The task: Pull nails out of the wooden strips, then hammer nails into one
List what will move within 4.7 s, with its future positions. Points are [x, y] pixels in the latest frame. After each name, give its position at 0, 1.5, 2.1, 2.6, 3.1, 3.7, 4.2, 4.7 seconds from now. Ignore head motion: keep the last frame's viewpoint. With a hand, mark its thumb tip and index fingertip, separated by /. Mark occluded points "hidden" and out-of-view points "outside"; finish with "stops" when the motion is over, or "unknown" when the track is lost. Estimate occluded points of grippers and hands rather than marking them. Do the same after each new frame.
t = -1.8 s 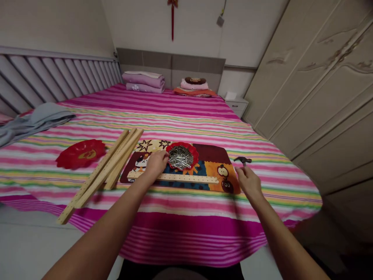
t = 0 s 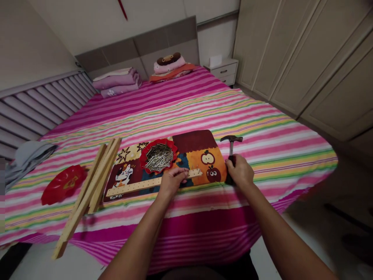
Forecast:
claw hammer: [231, 153] [231, 153] [231, 153] [231, 153] [241, 166] [210, 200] [223, 196] [225, 196]
small steel nail: hidden hidden hidden hidden [173, 179] [178, 178] [183, 175] [185, 171]
left hand: [191, 172]/[188, 171] [190, 175]/[189, 172] [166, 160]/[165, 161] [164, 158]/[163, 160] [176, 177]/[173, 176] [183, 178]/[177, 173] [187, 176]/[185, 175] [188, 169]/[185, 168]
right hand: [228, 159]/[231, 157] [228, 159]/[232, 157] [228, 159]/[232, 157] [227, 158]/[231, 159] [239, 167]/[238, 172] [213, 208]/[212, 219] [224, 208]/[221, 216] [225, 208]/[222, 214]

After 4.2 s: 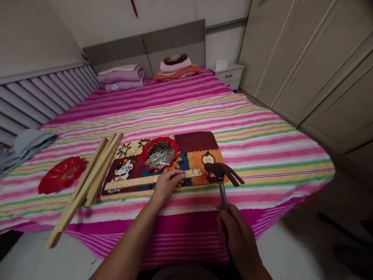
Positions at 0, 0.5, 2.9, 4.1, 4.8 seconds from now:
left hand: [187, 175]/[185, 174] [189, 168]/[185, 167] [180, 163]/[183, 164] [189, 167]/[187, 166] [187, 170]/[189, 168]

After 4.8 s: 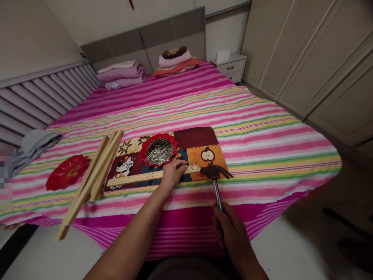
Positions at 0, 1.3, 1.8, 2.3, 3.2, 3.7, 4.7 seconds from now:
claw hammer: [217, 194] [217, 195] [217, 194] [215, 195] [216, 195] [217, 195] [220, 186]
small steel nail: hidden hidden hidden [169, 165] [181, 168] [186, 168] [174, 167]
left hand: [187, 166]/[188, 164] [168, 159]/[164, 158] [161, 156]/[158, 155] [165, 166]/[166, 163] [184, 165]/[181, 166] [188, 168]/[187, 167] [172, 167]/[174, 166]
right hand: [214, 205]/[216, 216] [213, 207]/[213, 214] [213, 206]/[212, 213] [211, 207]/[211, 214] [211, 207]/[211, 214] [211, 207]/[211, 213] [219, 198]/[214, 204]

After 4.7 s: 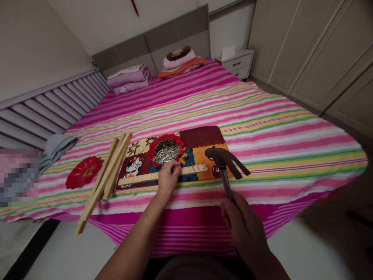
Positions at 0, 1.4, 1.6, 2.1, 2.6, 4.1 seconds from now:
claw hammer: [227, 185] [221, 190] [221, 190] [219, 190] [218, 191] [216, 192]
small steel nail: hidden [171, 159] [178, 164] [186, 165] [188, 166] hidden
left hand: [179, 166]/[180, 165] [174, 160]/[170, 158] [181, 164]/[176, 162] [187, 163]/[184, 163] [188, 165]/[186, 166] [165, 155]/[167, 155]
right hand: [226, 197]/[221, 203] [220, 202]/[221, 215] [220, 202]/[221, 215] [218, 201]/[219, 215] [217, 203]/[219, 216] [215, 204]/[215, 215]

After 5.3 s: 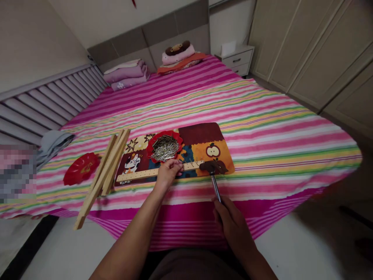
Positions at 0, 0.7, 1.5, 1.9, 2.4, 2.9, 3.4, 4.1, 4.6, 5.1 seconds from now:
small steel nail: hidden hidden hidden hidden hidden [163, 170] [172, 168] [181, 164] stops
left hand: [185, 164]/[181, 164] [187, 166]/[187, 167] [167, 158]/[169, 156] [166, 157]/[168, 156] [163, 154]/[163, 156] [163, 172]/[163, 171] [174, 168]/[172, 169] [183, 162]/[180, 162] [182, 163]/[181, 164] [180, 166]/[180, 164]

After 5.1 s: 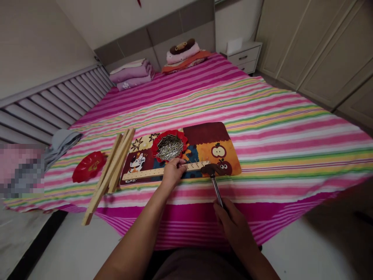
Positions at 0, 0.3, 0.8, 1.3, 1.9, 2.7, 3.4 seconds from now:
claw hammer: [217, 191] [217, 190] [217, 190] [218, 191] [216, 190] [208, 182] [217, 186]
small steel nail: hidden hidden hidden [175, 161] [185, 166] [187, 166] hidden
left hand: [185, 166]/[185, 164] [166, 157]/[168, 156] [166, 157]/[169, 157] [179, 162]/[174, 161] [189, 165]/[184, 166] [189, 167]/[186, 168] [169, 156]/[171, 155]
right hand: [215, 202]/[215, 210] [215, 201]/[215, 209] [215, 202]/[216, 210] [216, 203]/[216, 211] [214, 202]/[214, 210] [208, 194]/[207, 203] [217, 198]/[217, 209]

